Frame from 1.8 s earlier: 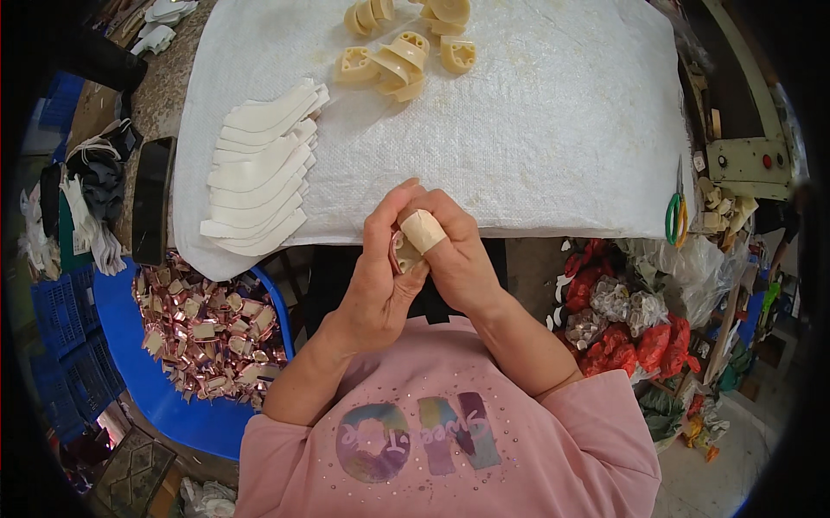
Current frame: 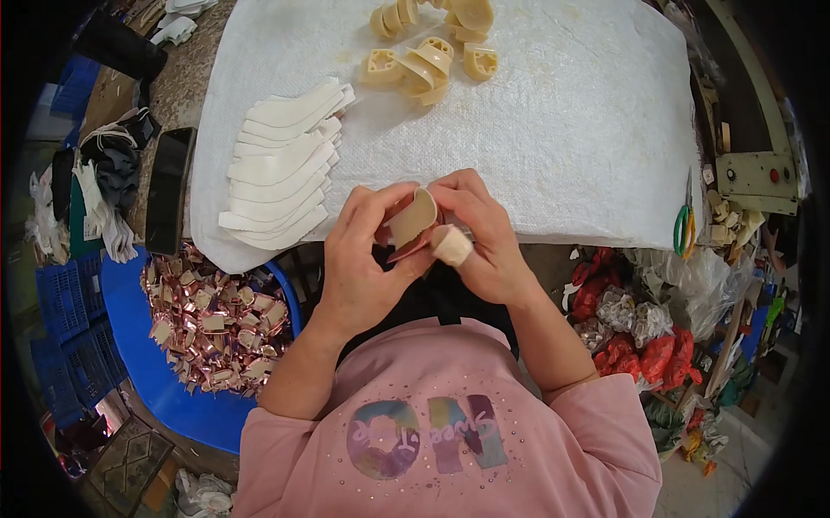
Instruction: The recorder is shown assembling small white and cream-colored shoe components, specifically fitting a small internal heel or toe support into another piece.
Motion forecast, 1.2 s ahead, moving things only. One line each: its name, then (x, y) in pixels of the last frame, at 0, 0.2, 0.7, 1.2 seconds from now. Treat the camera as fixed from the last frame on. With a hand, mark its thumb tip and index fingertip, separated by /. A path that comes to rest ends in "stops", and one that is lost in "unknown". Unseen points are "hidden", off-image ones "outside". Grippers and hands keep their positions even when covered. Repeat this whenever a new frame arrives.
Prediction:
cream shoe heel with metallic pink wrap: (410, 224) (419, 235) (424, 235) (418, 229)
left hand: (430, 251)/(405, 180) (424, 251)/(415, 194) (434, 247)/(421, 204) (447, 228)/(408, 203)
right hand: (425, 236)/(421, 198) (443, 198)/(428, 205) (445, 207)/(431, 211) (446, 194)/(424, 198)

